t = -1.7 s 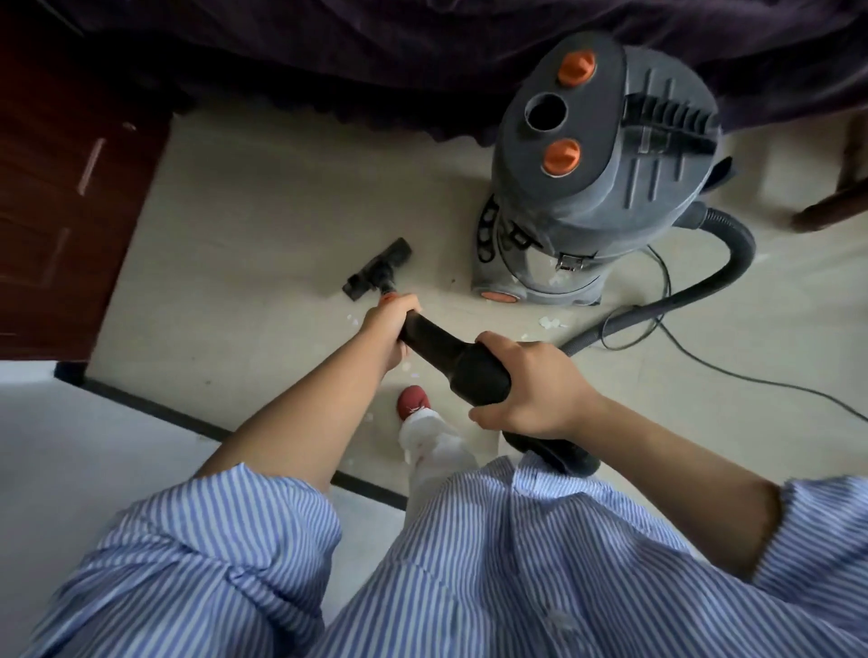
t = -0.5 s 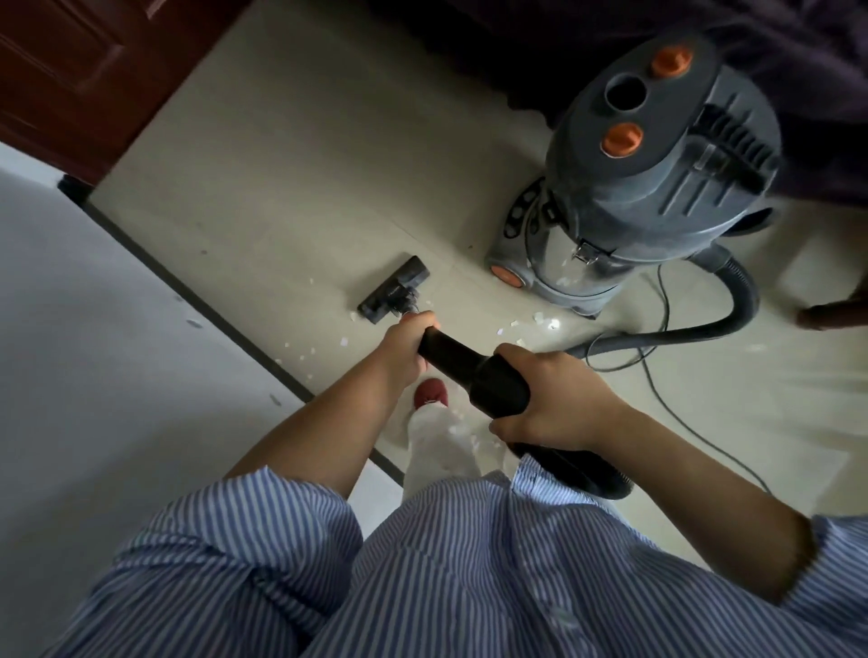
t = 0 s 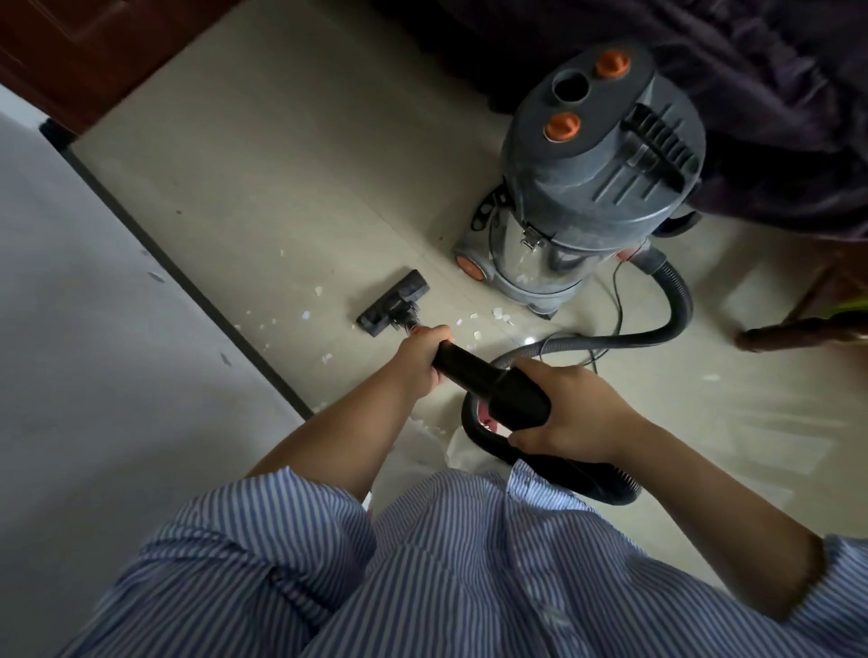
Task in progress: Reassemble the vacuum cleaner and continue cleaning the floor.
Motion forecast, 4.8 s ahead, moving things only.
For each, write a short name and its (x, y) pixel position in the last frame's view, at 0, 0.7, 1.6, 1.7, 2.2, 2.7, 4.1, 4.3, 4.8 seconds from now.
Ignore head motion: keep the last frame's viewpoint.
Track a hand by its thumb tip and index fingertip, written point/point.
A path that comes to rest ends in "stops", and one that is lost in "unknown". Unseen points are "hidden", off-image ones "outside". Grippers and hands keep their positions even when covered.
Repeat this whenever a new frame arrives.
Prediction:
vacuum wand with black handle and floor nozzle: (449, 358) (342, 328) (229, 266) (244, 269) (383, 346) (443, 389) (170, 320) (189, 334) (277, 372)
left hand: (448, 342)/(446, 343) (345, 308)/(346, 302) (249, 260)/(249, 260) (266, 265)/(264, 263) (387, 335)/(373, 338) (440, 368)/(434, 370) (186, 304)/(195, 308) (206, 316)/(212, 323) (287, 354)/(285, 357)
right hand: (502, 434)/(502, 382) (382, 406)/(393, 351) (241, 306)/(254, 260) (261, 310)/(270, 261) (431, 399)/(429, 347) (519, 456)/(507, 395) (168, 366)/(188, 318) (204, 377)/(208, 327) (326, 410)/(319, 363)

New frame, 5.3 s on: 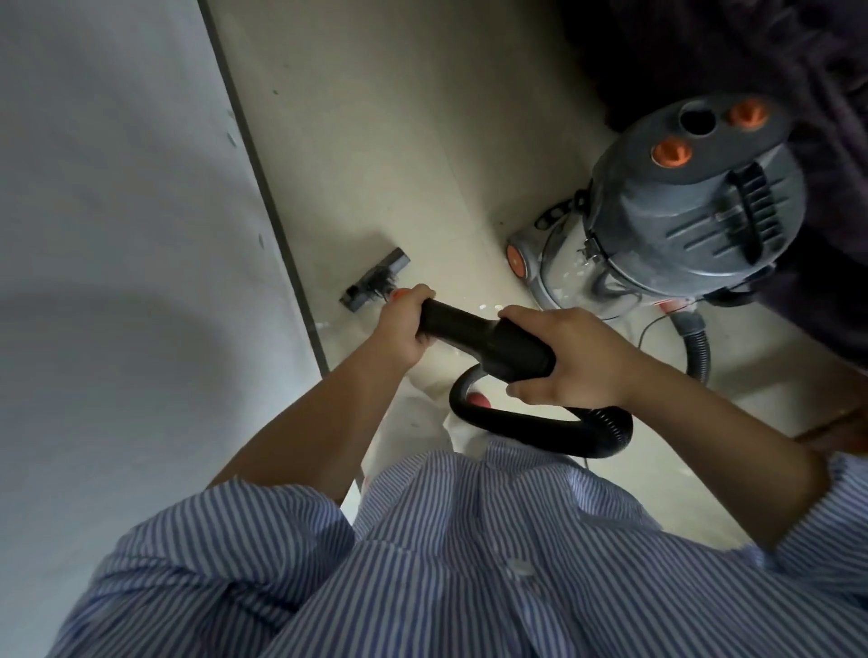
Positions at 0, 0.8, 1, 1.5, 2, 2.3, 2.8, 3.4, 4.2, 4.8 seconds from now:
vacuum wand with black handle and floor nozzle: (433, 317) (402, 381) (401, 401) (376, 428) (368, 449) (417, 468) (492, 514) (537, 550) (560, 554) (565, 485)
left hand: (433, 299)/(428, 302) (408, 358)/(404, 358) (410, 376)/(404, 375) (386, 391)/(378, 390) (375, 413)/(370, 411) (420, 430)/(417, 429) (478, 467)/(470, 463) (520, 504)/(518, 511) (539, 498)/(537, 501) (550, 444)/(547, 446)
right hand: (500, 385)/(498, 329) (443, 461)/(451, 401) (442, 487)/(451, 427) (402, 553)/(422, 468) (401, 545)/(413, 480) (475, 572)/(472, 492) (587, 643)/(562, 551) (636, 649)/(610, 571) outside/(650, 595) (642, 600)/(637, 530)

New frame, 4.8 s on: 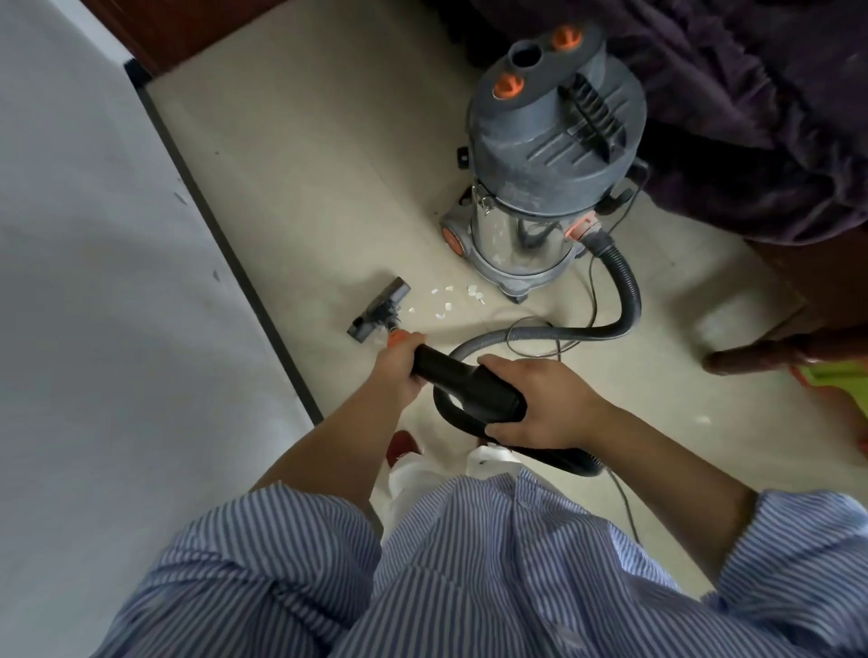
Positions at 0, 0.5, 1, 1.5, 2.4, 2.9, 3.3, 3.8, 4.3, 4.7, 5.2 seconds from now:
vacuum wand with black handle and floor nozzle: (426, 361) (478, 350) (505, 363) (479, 341) (523, 372) (463, 403) (383, 409) (437, 500) (554, 632) outside outside
left hand: (428, 343)/(423, 343) (482, 335)/(485, 333) (509, 348)/(511, 348) (483, 324)/(479, 319) (528, 362)/(533, 357) (469, 386)/(453, 384) (395, 387)/(387, 387) (440, 472)/(435, 470) (540, 576)/(525, 567) outside/(547, 650) outside
right hand: (479, 423)/(475, 371) (538, 410)/(533, 360) (569, 423)/(573, 377) (545, 411)/(547, 364) (565, 453)/(577, 406) (496, 486)/(512, 434) (406, 499)/(415, 443) (496, 599)/(489, 534) outside outside outside

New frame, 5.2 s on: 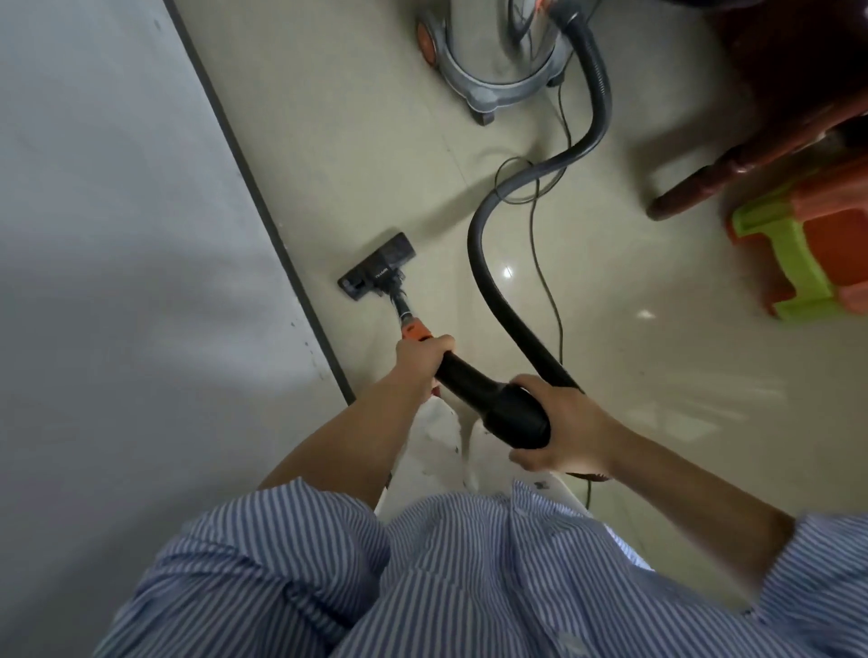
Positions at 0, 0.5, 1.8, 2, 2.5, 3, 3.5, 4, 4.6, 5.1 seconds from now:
vacuum wand with black handle and floor nozzle: (449, 369) (506, 371) (324, 266) (303, 247) (294, 234) (366, 259) (413, 283) (282, 120) (296, 26) (424, 132)
left hand: (454, 350)/(436, 351) (515, 357)/(496, 360) (335, 250)/(320, 253) (311, 229)/(298, 231) (304, 220)/(297, 225) (373, 245)/(363, 248) (417, 270)/(398, 272) (296, 117)/(292, 124) (312, 28)/(306, 43) (438, 131)/(426, 147)
right hand: (501, 458)/(493, 397) (581, 425)/(575, 393) (341, 327)/(360, 295) (313, 307)/(333, 274) (308, 285)/(326, 259) (384, 318)/(400, 284) (438, 337)/(450, 308) (290, 158)/(314, 142) (306, 52)/(321, 35) (444, 173)/(462, 148)

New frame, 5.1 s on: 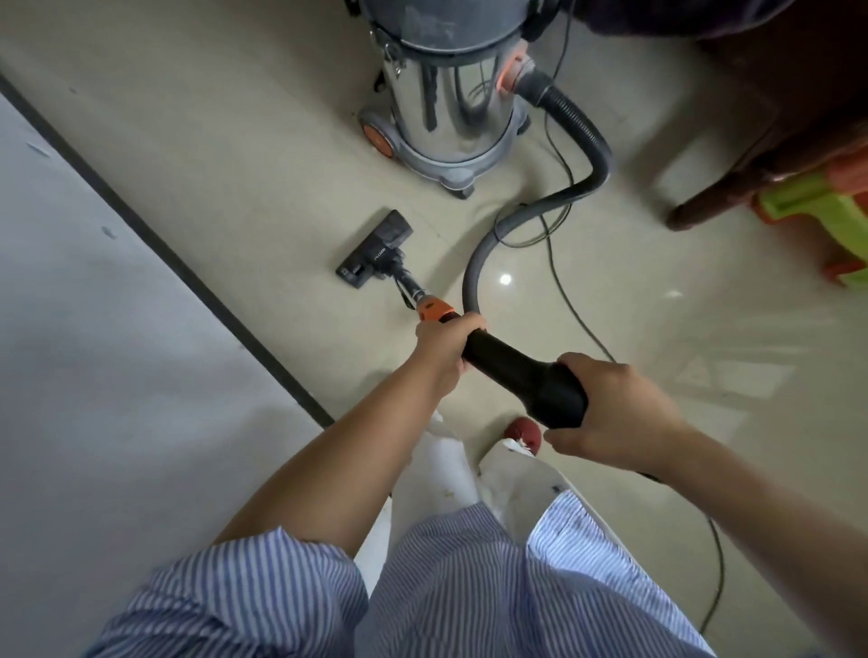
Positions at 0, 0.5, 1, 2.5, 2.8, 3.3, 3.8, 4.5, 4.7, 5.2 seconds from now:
vacuum wand with black handle and floor nozzle: (476, 347) (401, 292) (193, 78) (180, 184) (79, 152) outside (67, 34) outside outside outside
left hand: (483, 327)/(465, 330) (406, 272)/(386, 278) (201, 60)/(203, 82) (204, 181)/(197, 184) (102, 148)/(101, 153) (10, 63)/(22, 92) (102, 38)/(122, 70) (152, 1)/(153, 23) outside outside
right hand: (542, 430)/(553, 390) (431, 359)/(447, 321) (197, 117)/(216, 94) (211, 224)/(223, 191) (92, 181)/(114, 156) outside/(2, 69) (51, 36)/(56, 4) (117, 13)/outside outside outside

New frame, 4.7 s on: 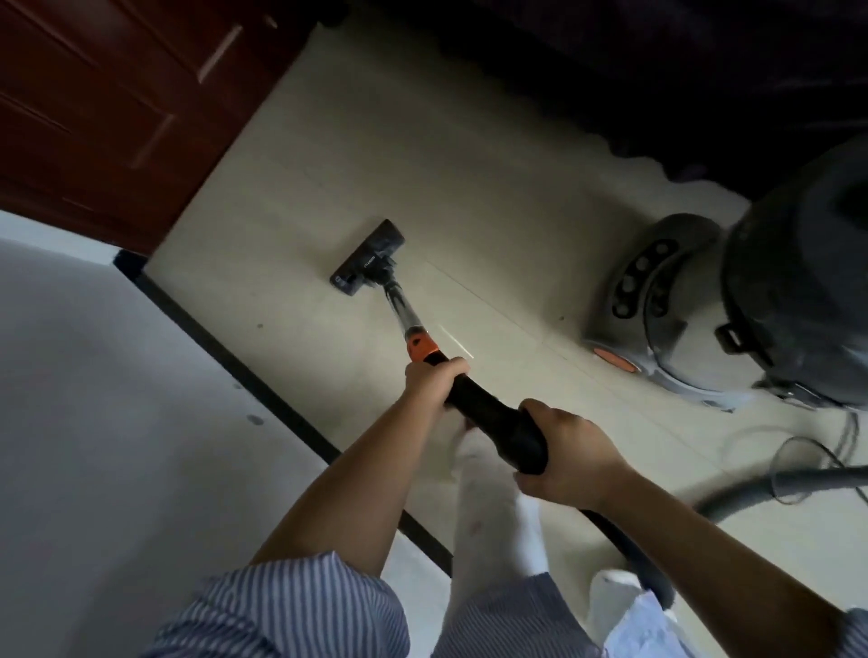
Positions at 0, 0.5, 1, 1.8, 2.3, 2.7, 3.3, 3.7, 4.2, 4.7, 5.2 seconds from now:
vacuum wand with black handle and floor nozzle: (460, 391) (378, 278) (596, 412) (578, 307) (542, 130) (627, 190) (642, 275) (681, 263) (788, 293) (797, 295) (824, 325)
gray vacuum canister with orange knobs: (766, 292) (766, 292) (766, 292) (766, 292) (766, 292) (766, 292) outside outside outside outside outside
left hand: (464, 365)/(445, 370) (389, 263)/(384, 268) (599, 389)/(583, 382) (587, 292)/(565, 287) (546, 132)/(538, 127) (623, 197)/(616, 191) (643, 236)/(646, 245) (687, 226)/(690, 238) (820, 258)/(768, 273) (814, 270)/(790, 288) (785, 319)/(803, 314)
right hand: (508, 465)/(515, 426) (413, 332)/(424, 300) (651, 554)/(679, 498) (603, 390)/(629, 356) (558, 172)/(583, 162) (676, 257)/(698, 233) (783, 221)/(785, 182) (819, 241)/(820, 209) outside outside/(828, 363) outside

